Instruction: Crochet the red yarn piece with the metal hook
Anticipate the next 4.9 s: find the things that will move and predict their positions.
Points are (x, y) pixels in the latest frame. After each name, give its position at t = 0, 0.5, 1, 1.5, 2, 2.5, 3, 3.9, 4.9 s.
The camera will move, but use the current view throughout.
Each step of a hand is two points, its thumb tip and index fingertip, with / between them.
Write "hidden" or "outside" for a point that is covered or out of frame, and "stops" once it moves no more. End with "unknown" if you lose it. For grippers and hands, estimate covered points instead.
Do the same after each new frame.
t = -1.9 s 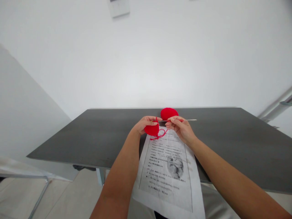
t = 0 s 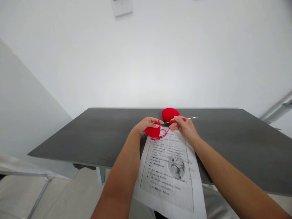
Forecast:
red crocheted piece: (153, 131) (154, 133) (152, 131) (153, 131) (152, 131) (153, 133) (158, 131) (159, 131) (161, 132)
metal crochet hook with red grip: (180, 120) (180, 120) (179, 120) (176, 121) (180, 120) (181, 119) (178, 120) (177, 121) (183, 126)
left hand: (160, 127)/(163, 124) (161, 129)/(163, 125) (159, 128)/(162, 125) (160, 126)/(162, 122) (158, 126)/(162, 123) (160, 128)/(163, 125) (164, 127)/(163, 125) (165, 125)/(165, 124) (168, 128)/(168, 124)
right hand: (174, 117)/(172, 121) (174, 116)/(172, 123) (174, 117)/(171, 122) (173, 117)/(170, 120) (175, 118)/(172, 121) (176, 116)/(174, 122) (176, 115)/(172, 120) (176, 113)/(171, 120) (168, 123)/(166, 123)

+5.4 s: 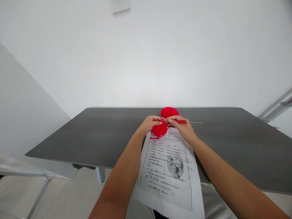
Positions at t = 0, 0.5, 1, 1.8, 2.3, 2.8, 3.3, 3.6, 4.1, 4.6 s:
metal crochet hook with red grip: (183, 122) (184, 121) (185, 121) (181, 124) (178, 127) (177, 127) (174, 128) (174, 128) (178, 123) (179, 124)

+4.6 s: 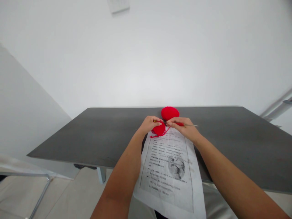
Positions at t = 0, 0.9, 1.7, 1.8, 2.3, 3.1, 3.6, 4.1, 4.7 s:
left hand: (160, 124)/(163, 122) (161, 124)/(163, 123) (161, 125)/(162, 124) (161, 126)/(163, 124) (163, 125)/(162, 125) (164, 124)/(164, 123) (163, 124)/(164, 117) (165, 127)/(167, 118) (165, 125)/(166, 115)

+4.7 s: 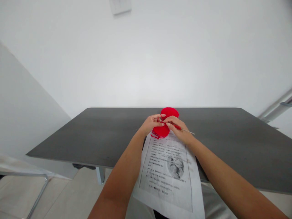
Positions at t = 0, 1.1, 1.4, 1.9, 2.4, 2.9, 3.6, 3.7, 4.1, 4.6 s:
red crocheted piece: (161, 131) (161, 128) (161, 129) (159, 130) (158, 131) (158, 129) (155, 132) (154, 133) (151, 133) (151, 134)
metal crochet hook with red grip: (178, 127) (175, 128) (178, 126) (180, 124) (181, 122) (183, 121) (180, 119) stops
left hand: (165, 125)/(166, 116) (166, 122)/(166, 117) (165, 125)/(167, 119) (163, 126)/(167, 119) (163, 127)/(167, 119) (162, 125)/(165, 118) (162, 127)/(165, 120) (161, 128)/(165, 122) (158, 128)/(162, 123) (158, 130)/(162, 124)
right hand: (167, 123)/(164, 124) (166, 123)/(163, 121) (168, 121)/(166, 122) (169, 120)/(168, 124) (170, 120)/(170, 123) (172, 119)/(172, 122) (173, 117)/(171, 121) (172, 117)/(171, 121) (172, 121)/(170, 122) (172, 119)/(169, 121)

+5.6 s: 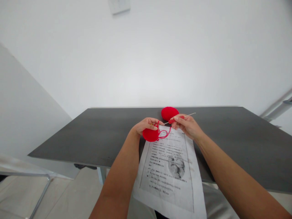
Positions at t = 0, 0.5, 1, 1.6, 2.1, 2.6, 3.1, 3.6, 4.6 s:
red crocheted piece: (151, 134) (155, 133) (159, 132) (161, 132) (160, 129) (160, 131) (160, 131) (160, 131) (162, 130)
metal crochet hook with red grip: (179, 118) (177, 119) (180, 119) (181, 125) (184, 122) (186, 121) (185, 123) (180, 127) (177, 129)
left hand: (158, 129)/(162, 125) (162, 128)/(161, 125) (165, 127)/(168, 119) (165, 130)/(168, 118) (163, 123)/(165, 117) (163, 124)/(165, 119) (163, 125)/(166, 120) (161, 126)/(165, 120) (163, 124)/(165, 117)
right hand: (174, 118)/(171, 121) (174, 116)/(172, 121) (171, 120)/(170, 120) (167, 123)/(165, 123) (168, 121)/(167, 121) (171, 121)/(170, 122) (169, 123)/(168, 124) (168, 125)/(166, 127) (165, 125)/(165, 125)

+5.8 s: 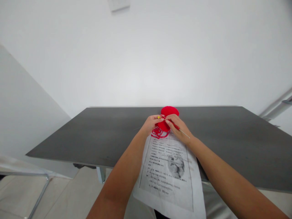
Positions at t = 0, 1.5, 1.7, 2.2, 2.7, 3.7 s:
metal crochet hook with red grip: (177, 127) (177, 126) (177, 126) (177, 125) (179, 123) (180, 122)
left hand: (165, 120)/(165, 117) (163, 121)/(164, 113) (162, 121)/(163, 113) (160, 121)/(161, 114) (160, 122)/(161, 117) (165, 127)/(167, 118)

